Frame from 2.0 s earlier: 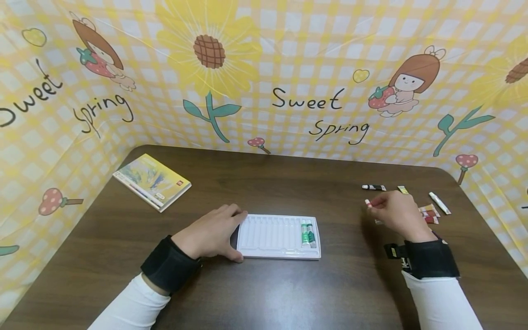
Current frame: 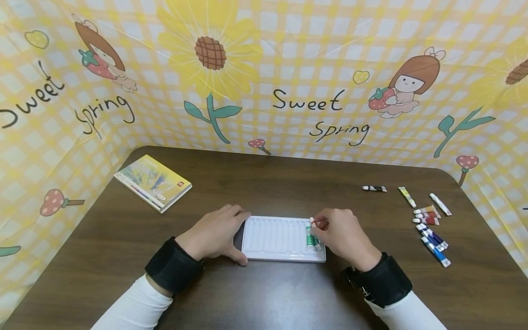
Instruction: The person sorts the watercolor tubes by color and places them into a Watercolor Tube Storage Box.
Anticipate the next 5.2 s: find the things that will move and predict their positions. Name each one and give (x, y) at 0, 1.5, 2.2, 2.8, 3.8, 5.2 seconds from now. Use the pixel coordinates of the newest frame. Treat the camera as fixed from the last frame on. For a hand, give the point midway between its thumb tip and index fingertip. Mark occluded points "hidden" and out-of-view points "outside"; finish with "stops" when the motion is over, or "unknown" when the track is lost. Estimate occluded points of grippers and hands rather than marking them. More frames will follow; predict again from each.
bright red watercolor tube: (316, 226) (304, 236) stops
right hand: (305, 227) (293, 235) (293, 235) (293, 236) (310, 221) (417, 221)

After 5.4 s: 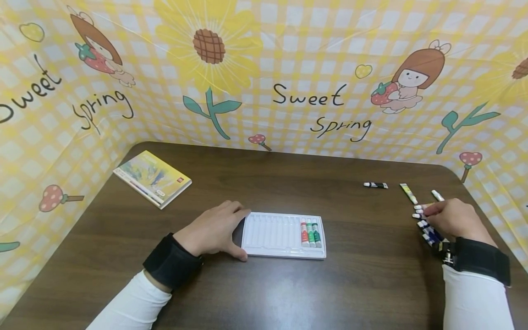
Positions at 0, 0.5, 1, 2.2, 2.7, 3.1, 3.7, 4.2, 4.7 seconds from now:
right hand: (417, 218) (413, 217) (411, 216) (409, 217) stops

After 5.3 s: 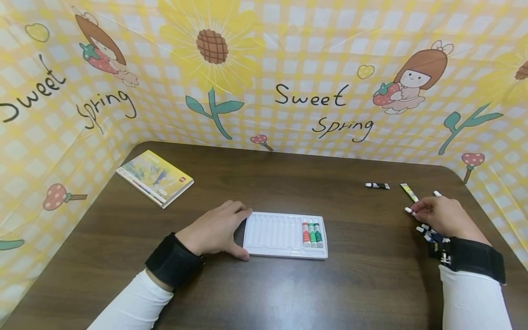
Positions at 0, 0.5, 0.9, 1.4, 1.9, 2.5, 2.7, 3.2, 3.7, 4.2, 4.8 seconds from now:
crimson watercolor tube: (415, 214) (394, 207) (368, 209) (338, 213) (314, 220) (301, 230) stops
right hand: (404, 213) (383, 206) (357, 208) (327, 212) (305, 221) (291, 228) stops

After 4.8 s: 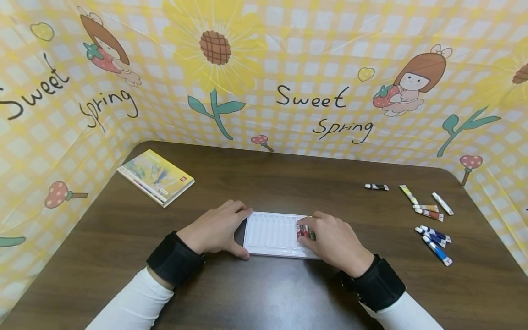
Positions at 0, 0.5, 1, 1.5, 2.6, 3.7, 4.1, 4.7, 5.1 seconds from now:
right hand: (291, 231) (298, 224) (330, 206) (386, 200) (414, 214) stops

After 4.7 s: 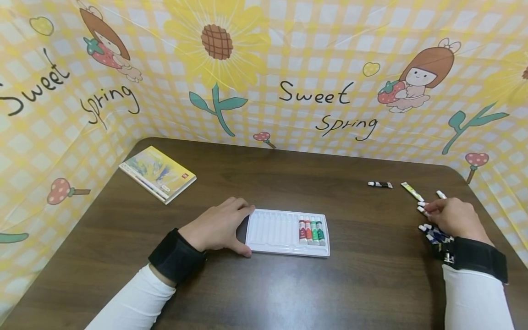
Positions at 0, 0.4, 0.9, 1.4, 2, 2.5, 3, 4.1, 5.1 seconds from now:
reddish-brown watercolor tube: (425, 211) (424, 211) (418, 209) (401, 204) (385, 202) (367, 205) (349, 210) (317, 217) (296, 230)
right hand: (418, 213) (418, 213) (410, 209) (391, 205) (374, 203) (357, 205) (339, 209) (307, 217) (287, 230)

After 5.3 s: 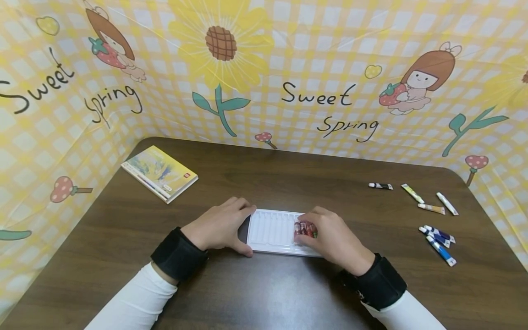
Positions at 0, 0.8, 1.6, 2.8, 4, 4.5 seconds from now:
right hand: (288, 230) (286, 231) (288, 230) (290, 225) (341, 200) (363, 197)

